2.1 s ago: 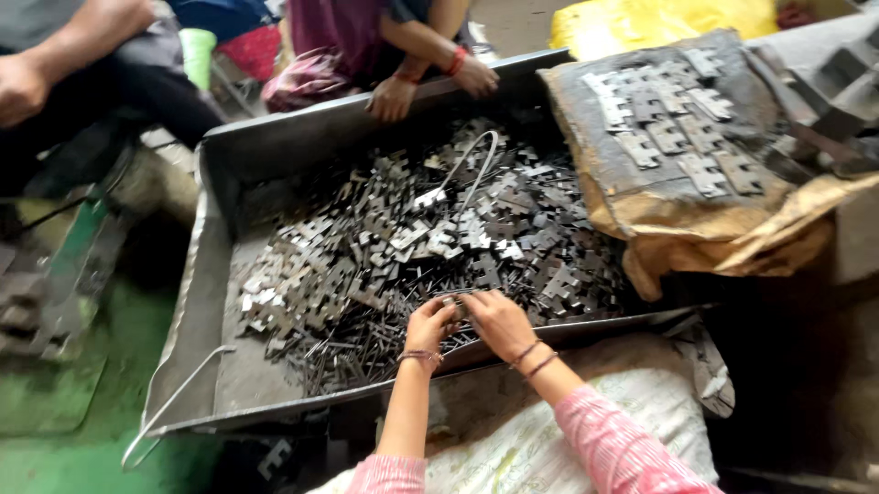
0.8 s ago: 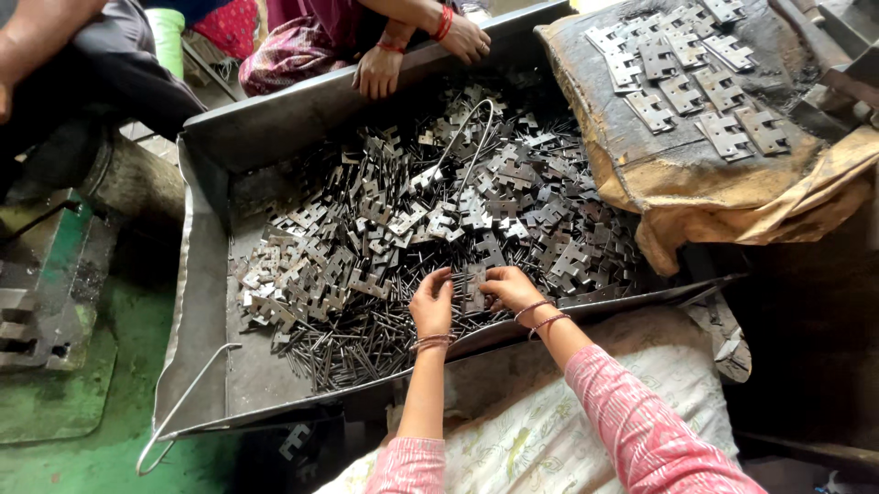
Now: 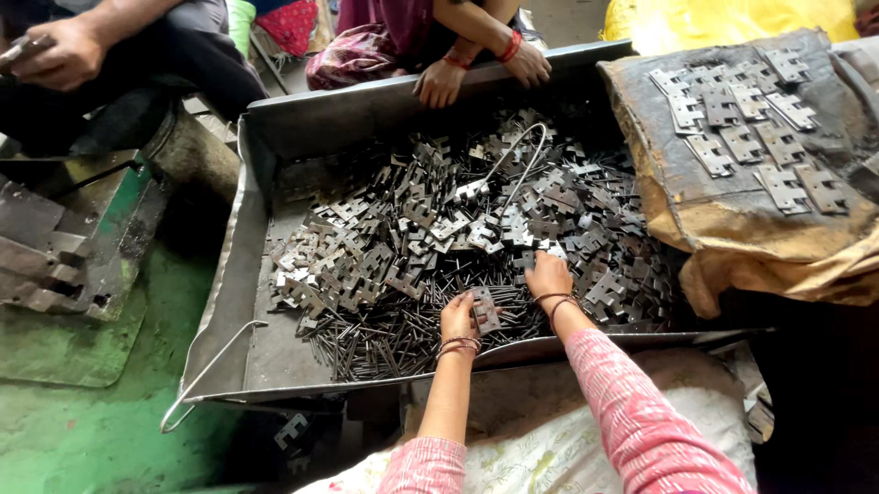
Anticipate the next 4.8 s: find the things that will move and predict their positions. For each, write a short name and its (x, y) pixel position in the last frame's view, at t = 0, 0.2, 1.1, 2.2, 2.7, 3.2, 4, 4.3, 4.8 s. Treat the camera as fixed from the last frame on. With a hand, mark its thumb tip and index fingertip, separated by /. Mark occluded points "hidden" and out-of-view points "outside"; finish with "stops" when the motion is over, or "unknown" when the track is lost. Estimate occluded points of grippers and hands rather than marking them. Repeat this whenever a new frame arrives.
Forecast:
left hand: (471, 294)/(477, 292) (471, 300)/(475, 291) (461, 295)/(469, 292) (472, 295)/(476, 289) (479, 299)/(486, 288) (482, 302)/(493, 299) (481, 301)/(489, 305) (487, 304)/(495, 298) (486, 304)/(496, 294)
right hand: (529, 268)/(536, 256) (522, 268)/(526, 257) (484, 296)/(486, 289) (509, 317)/(486, 307) (514, 314)/(485, 301) (510, 324)/(494, 317) (508, 330)/(501, 321) (509, 318)/(494, 310) (512, 328)/(491, 313)

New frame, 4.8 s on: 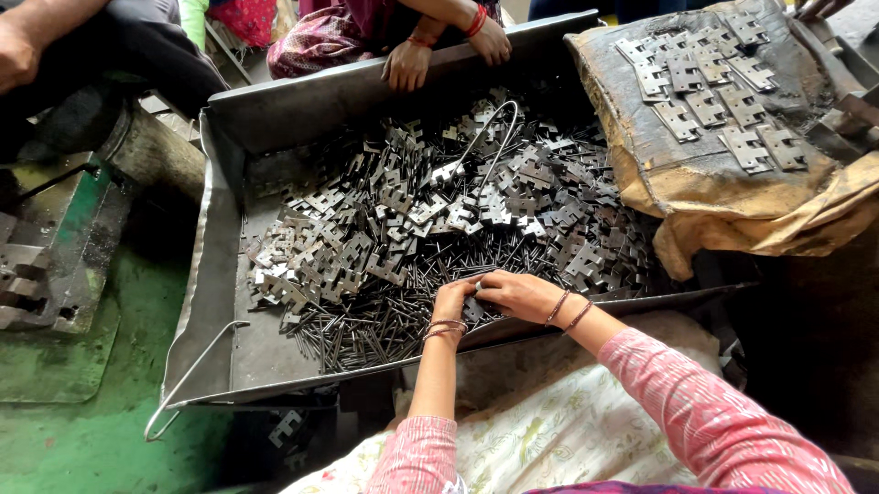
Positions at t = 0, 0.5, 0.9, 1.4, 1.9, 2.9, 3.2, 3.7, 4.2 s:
notched metal hinge leaf: (475, 307) (473, 310) (471, 307) (484, 283) hidden hidden hidden hidden hidden
left hand: (474, 289)/(483, 278) (470, 289)/(482, 279) (470, 292)/(480, 278) (457, 269)/(479, 278) (448, 269)/(467, 273) (445, 266)/(463, 269) stops
right hand: (501, 310)/(479, 296) (499, 307)/(480, 297) (493, 309)/(480, 298) (509, 289)/(503, 279) (695, 153)/(700, 153) (665, 161)/(675, 158) (666, 162)/(676, 158) (662, 160)/(677, 158) (656, 163)/(669, 159)

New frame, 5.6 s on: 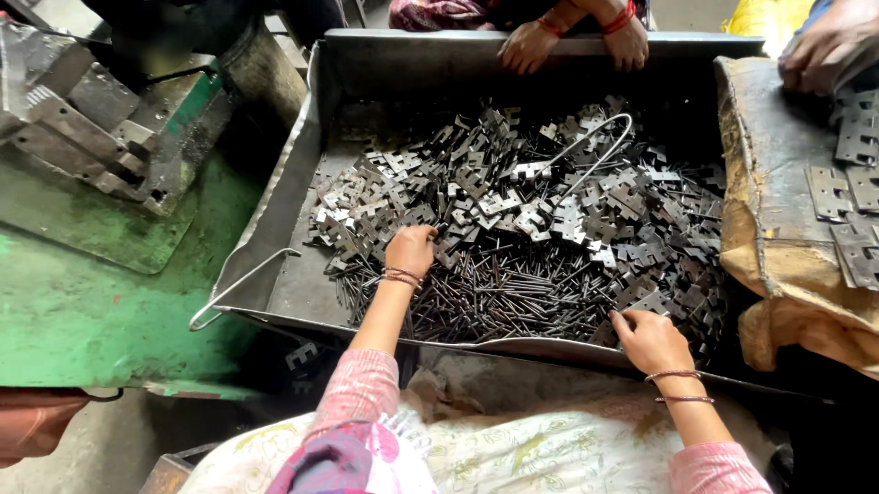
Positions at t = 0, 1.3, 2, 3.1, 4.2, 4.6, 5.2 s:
notched metal hinge leaf: hidden (510, 267) (500, 303) (502, 292) (512, 295) (507, 290) (510, 288)
dark notched hinge leaf: hidden hidden hidden (532, 292) (518, 296) (511, 292) hidden
left hand: (432, 243)/(439, 237) (514, 280)/(514, 274) (512, 292)/(511, 290) (513, 293)/(510, 285) (507, 282)/(515, 279) stops
right hand: (614, 315)/(622, 317) (621, 319)/(625, 321) (630, 284)/(626, 268) (551, 294)/(548, 290) (527, 303)/(524, 293) (520, 303)/(523, 292) (520, 291)/(531, 281)

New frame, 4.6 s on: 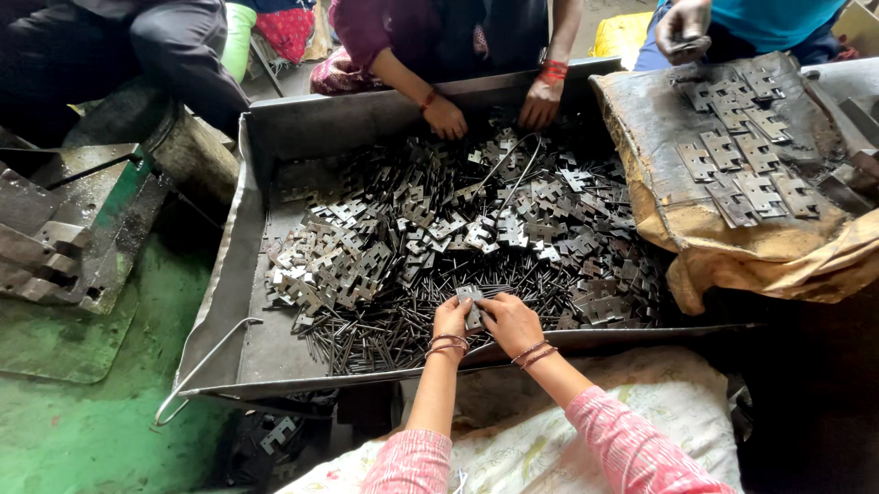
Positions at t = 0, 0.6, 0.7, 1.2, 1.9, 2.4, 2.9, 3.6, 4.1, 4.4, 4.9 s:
notched metal hinge leaf: (470, 305) (472, 303) (473, 304) (471, 299) (478, 291) (652, 169) (656, 132) (657, 140) stops
left hand: (468, 298)/(474, 295) (468, 297)/(474, 292) (469, 297)/(475, 294) (467, 298)/(473, 292) (456, 290)/(467, 289) (463, 297)/(471, 292) (465, 300)/(473, 297) (412, 293)/(414, 287) (401, 279)/(401, 277) (491, 313)/(497, 295) (470, 309)/(481, 300)
right hand: (484, 312)/(484, 303) (481, 302)/(489, 291) (483, 303)/(489, 291) (475, 310)/(479, 286) (487, 300)/(487, 282) (645, 179)/(650, 159) (646, 140)/(659, 139) (546, 305)/(547, 305) (551, 303)/(554, 311) stops

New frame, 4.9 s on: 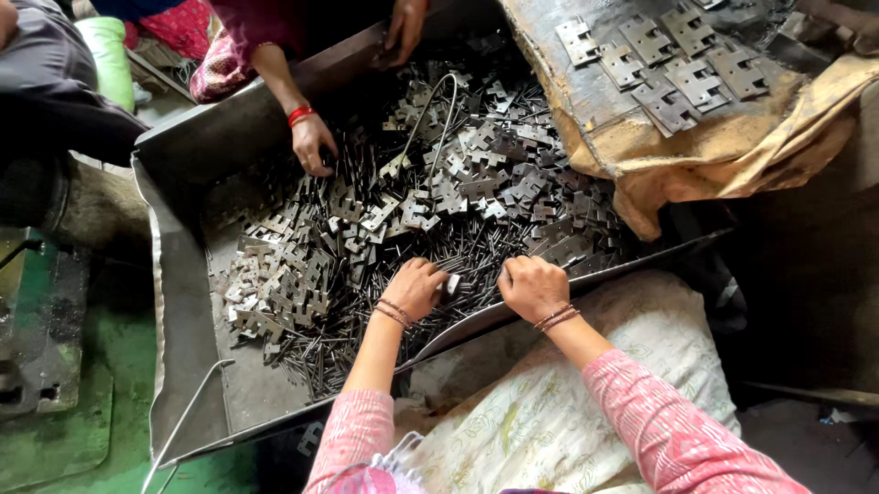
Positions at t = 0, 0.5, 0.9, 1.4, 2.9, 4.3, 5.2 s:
notched metal hinge leaf: (450, 283) (447, 267) (449, 269) (428, 266) (425, 288) (419, 289) (408, 296)
left hand: (432, 288)/(440, 276) (436, 276)/(439, 273) (435, 275)/(439, 268) (440, 273)/(437, 267) (424, 287)/(410, 267) (417, 285)/(416, 273) (407, 292)/(401, 281)
right hand: (503, 268)/(512, 275) (503, 269)/(513, 277) (502, 269)/(511, 277) (502, 268)/(511, 276) (464, 290)/(467, 285) (651, 109)/(662, 92) (437, 230)/(437, 227)

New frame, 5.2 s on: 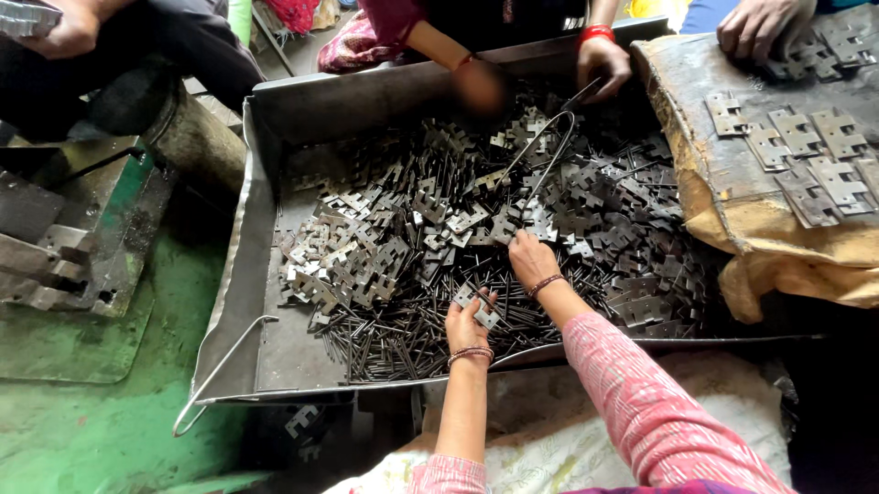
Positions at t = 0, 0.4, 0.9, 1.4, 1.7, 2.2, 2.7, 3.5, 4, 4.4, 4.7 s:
notched metal hinge leaf: (475, 306) (476, 307) (483, 305) (488, 302) (491, 308) (481, 313) (490, 310) (495, 298) (716, 168) (731, 157) hidden
dark notched hinge leaf: hidden hidden (579, 242) (573, 263) (540, 292) (516, 301) (495, 308) hidden hidden hidden hidden
left hand: (477, 302)/(472, 290) (478, 300)/(473, 287) (481, 300)/(479, 288) (487, 297)/(487, 285) (480, 295)/(487, 288) (465, 295)/(480, 290) (481, 301)/(486, 293) (473, 286)/(486, 286) (475, 287)/(490, 280) stops
right hand: (519, 251)/(519, 248) (534, 279)/(527, 269) (583, 251)/(590, 233) (590, 271)/(584, 263) (547, 286)/(540, 280) (488, 306)/(477, 302) (497, 286)/(479, 274) (502, 308)/(500, 288) (707, 185)/(712, 171) (725, 176)/(742, 163) (721, 189)/(741, 175)

